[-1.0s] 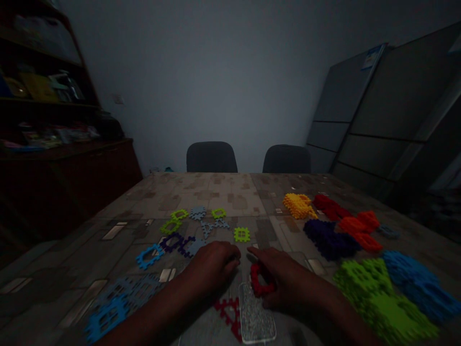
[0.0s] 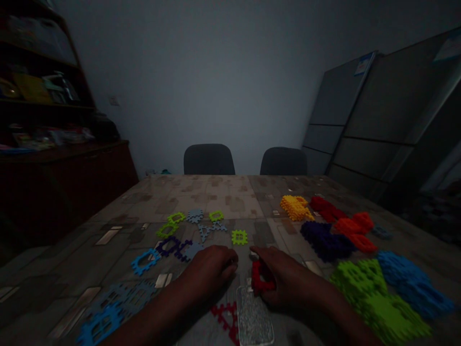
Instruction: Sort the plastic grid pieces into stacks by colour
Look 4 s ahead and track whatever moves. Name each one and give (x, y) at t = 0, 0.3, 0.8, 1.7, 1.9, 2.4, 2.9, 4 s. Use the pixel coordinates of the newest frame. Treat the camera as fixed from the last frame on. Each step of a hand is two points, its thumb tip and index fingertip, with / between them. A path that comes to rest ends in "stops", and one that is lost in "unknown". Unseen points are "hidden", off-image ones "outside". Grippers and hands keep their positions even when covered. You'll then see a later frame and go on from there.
stack of red ring grid pieces: (261, 278) (261, 277) (259, 283) (259, 280) (262, 281) (260, 296) (262, 296) (271, 283)
left hand: (231, 269)/(237, 271) (241, 273)/(241, 282) (256, 275)/(244, 289) (256, 271)/(247, 282) (256, 270)/(247, 281) (251, 282)/(248, 281) (257, 329)/(266, 274) (260, 294)/(274, 253)
right hand: (266, 296)/(250, 251) (267, 299)/(250, 249) (266, 307)/(248, 250) (267, 305)/(247, 251) (271, 305)/(252, 252) (271, 323)/(249, 270) (277, 324)/(258, 260) (282, 305)/(267, 245)

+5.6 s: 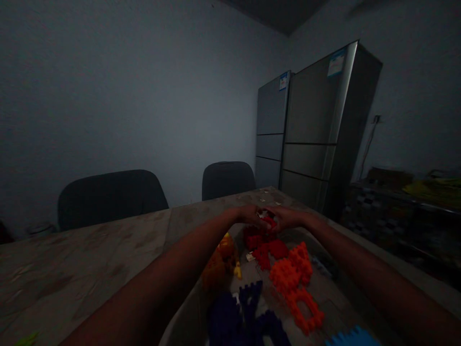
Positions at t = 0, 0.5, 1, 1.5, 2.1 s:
left hand: (268, 219)/(266, 216) (253, 219)/(251, 217) (260, 218)/(257, 220) (260, 221)/(257, 222) (250, 219)/(248, 221)
right hand: (273, 234)/(258, 215) (275, 240)/(256, 214) (271, 228)/(269, 224) (268, 229)/(266, 224) (263, 225)/(262, 220)

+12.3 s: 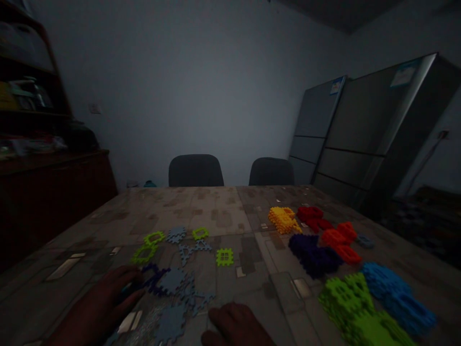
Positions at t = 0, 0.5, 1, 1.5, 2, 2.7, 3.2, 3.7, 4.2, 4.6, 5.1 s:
dark purple square grid piece: (149, 276) (168, 285) (182, 314) outside outside outside (242, 302) (244, 304) (245, 299) (264, 306) (254, 310)
dark purple square grid piece: (163, 282) (163, 282) (163, 282) (163, 282) (168, 295) (149, 286) (154, 298) (156, 297) (181, 344) outside outside
left hand: (144, 287)/(144, 279) (156, 309)/(160, 284) unknown
right hand: outside/(207, 342) outside/(207, 333) (253, 311)/(246, 314) outside/(204, 330) outside/(215, 342) outside/(222, 318) (253, 299)/(245, 290) (251, 313)/(244, 285) (253, 309)/(241, 285) (269, 299)/(260, 279) (265, 323)/(253, 298)

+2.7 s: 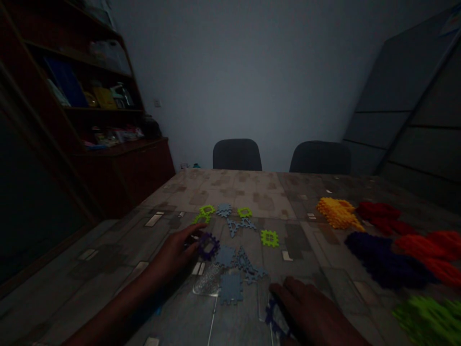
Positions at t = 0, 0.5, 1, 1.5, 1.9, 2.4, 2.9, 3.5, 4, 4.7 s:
dark purple square grid piece: (279, 319) (289, 283) (290, 285) (292, 281) (312, 293) (301, 293) (297, 299) (271, 331) (256, 324) (263, 325)
dark purple square grid piece: (207, 246) (212, 256) (213, 256) (237, 298) (248, 320) (249, 322) (250, 325) (251, 331) stops
left hand: (201, 245)/(208, 227) (207, 260)/(214, 241) (209, 264)/(217, 235) (230, 317)/(247, 267) (227, 304)/(246, 277) (244, 344)/(264, 304) outside/(259, 296) (225, 271)/(237, 268) (228, 288)/(241, 279) (230, 290)/(244, 287)
right hand: (290, 341)/(268, 289) (302, 283)/(291, 273) (299, 296)/(290, 268) (302, 292)/(287, 267) (319, 289)/(308, 267) (315, 310)/(299, 282) (311, 324)/(291, 274) (295, 343)/(260, 318) (272, 343)/(252, 290) outside/(250, 292)

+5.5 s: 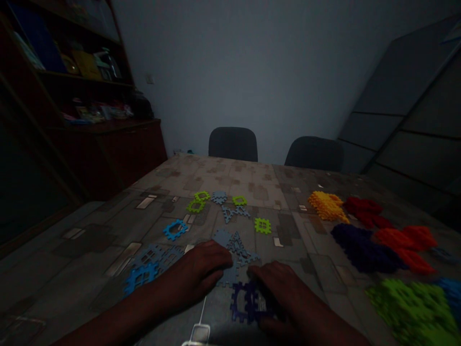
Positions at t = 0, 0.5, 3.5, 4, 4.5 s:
right hand: (273, 327)/(247, 273) (244, 332)/(235, 270) (397, 262)/(377, 247) unknown

